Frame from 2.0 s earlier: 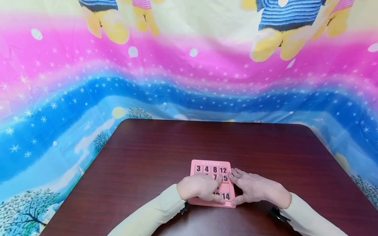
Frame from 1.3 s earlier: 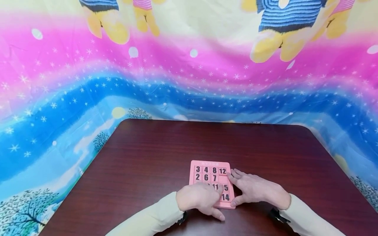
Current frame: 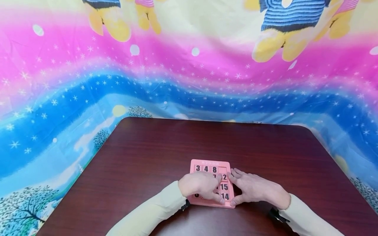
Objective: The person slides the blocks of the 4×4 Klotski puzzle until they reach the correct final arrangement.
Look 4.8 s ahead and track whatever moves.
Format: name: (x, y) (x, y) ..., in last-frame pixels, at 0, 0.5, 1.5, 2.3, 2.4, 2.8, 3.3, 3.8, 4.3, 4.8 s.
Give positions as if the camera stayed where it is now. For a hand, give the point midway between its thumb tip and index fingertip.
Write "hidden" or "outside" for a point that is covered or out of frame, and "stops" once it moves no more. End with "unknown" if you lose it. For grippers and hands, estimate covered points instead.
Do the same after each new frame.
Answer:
pink number 8 tile: (214, 169) (214, 169) (222, 170) stops
pink number 4 tile: (206, 168) (206, 168) (206, 168) (206, 169) (206, 169) (212, 169) stops
pink number 3 tile: (198, 168) (198, 168) (198, 168) (198, 168) (198, 168) (198, 168) (198, 168) (198, 168) (200, 168) (206, 168)
left hand: (225, 190) (223, 189) (227, 184) (210, 183) (210, 184) (216, 185) (218, 184) (200, 181) (201, 183) (207, 182)

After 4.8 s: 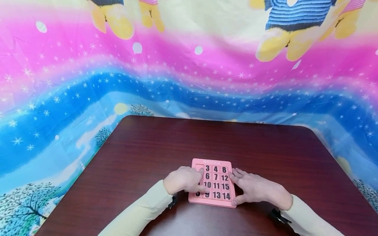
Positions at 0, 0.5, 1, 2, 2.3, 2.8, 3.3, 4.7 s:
pink number 2 tile: (199, 175) (199, 175) (198, 174) (199, 167) stops
pink number 1 tile: (198, 184) (198, 184) (198, 184) (198, 184) (199, 183) (199, 182) (199, 175) (199, 175)
left hand: (208, 181) (206, 193) (208, 189) (202, 191) (203, 200) (202, 198) (203, 190) (209, 204)

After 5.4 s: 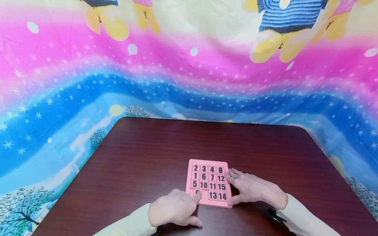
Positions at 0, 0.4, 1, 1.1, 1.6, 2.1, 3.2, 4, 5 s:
pink number 15 tile: (221, 187) (221, 187) (221, 187) (221, 187) (221, 187) (221, 187) (221, 187) (221, 186) (222, 196)
pink number 13 tile: (213, 195) (213, 195) (213, 195) (213, 195) (205, 194) stops
pink number 14 tile: (222, 196) (222, 196) (222, 196) (222, 196) (222, 196) (222, 196) (213, 195) hidden (213, 196)
left hand: (204, 210) (198, 213) (218, 214) (218, 214) (208, 216) (212, 216) (215, 211) (222, 199) (222, 212)

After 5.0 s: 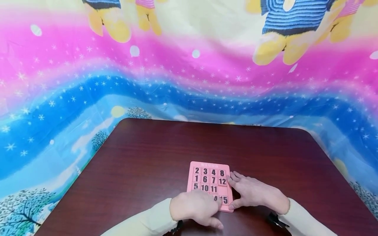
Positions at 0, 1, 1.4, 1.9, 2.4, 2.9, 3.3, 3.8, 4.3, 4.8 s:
pink number 12 tile: (223, 182) (224, 184) (223, 191) stops
pink number 8 tile: (222, 173) (222, 173) (222, 173) (222, 173) (222, 173) (222, 174) (223, 181) stops
left hand: (224, 216) (227, 201) (227, 209) (229, 191) (227, 185) (228, 188) (229, 193) (229, 196) (220, 189) (220, 194)

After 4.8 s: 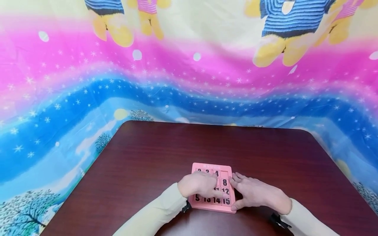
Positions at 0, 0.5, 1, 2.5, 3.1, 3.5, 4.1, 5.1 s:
pink number 3 tile: (207, 172) (207, 172) (207, 172) (215, 173) stops
pink number 2 tile: (199, 170) (199, 170) (199, 170) (199, 170) (199, 170) (199, 171) (204, 172) (207, 172)
left hand: (222, 194) (231, 194) (227, 188) (220, 188) (211, 188) (201, 186) (207, 186) (203, 197)

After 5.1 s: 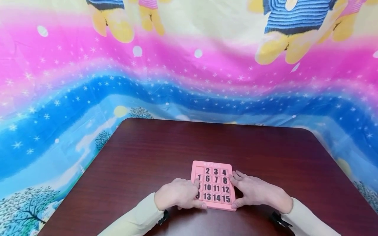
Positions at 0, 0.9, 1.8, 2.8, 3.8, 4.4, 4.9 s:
pink number 1 tile: (199, 178) (199, 170) stops
pink number 5 tile: (198, 187) (198, 187) (199, 182) (199, 177) stops
pink number 9 tile: (198, 196) (198, 196) (198, 196) (198, 196) (198, 186) stops
left hand: (203, 195) (203, 188) (205, 201) (204, 220) (204, 207) (215, 219) (213, 219)

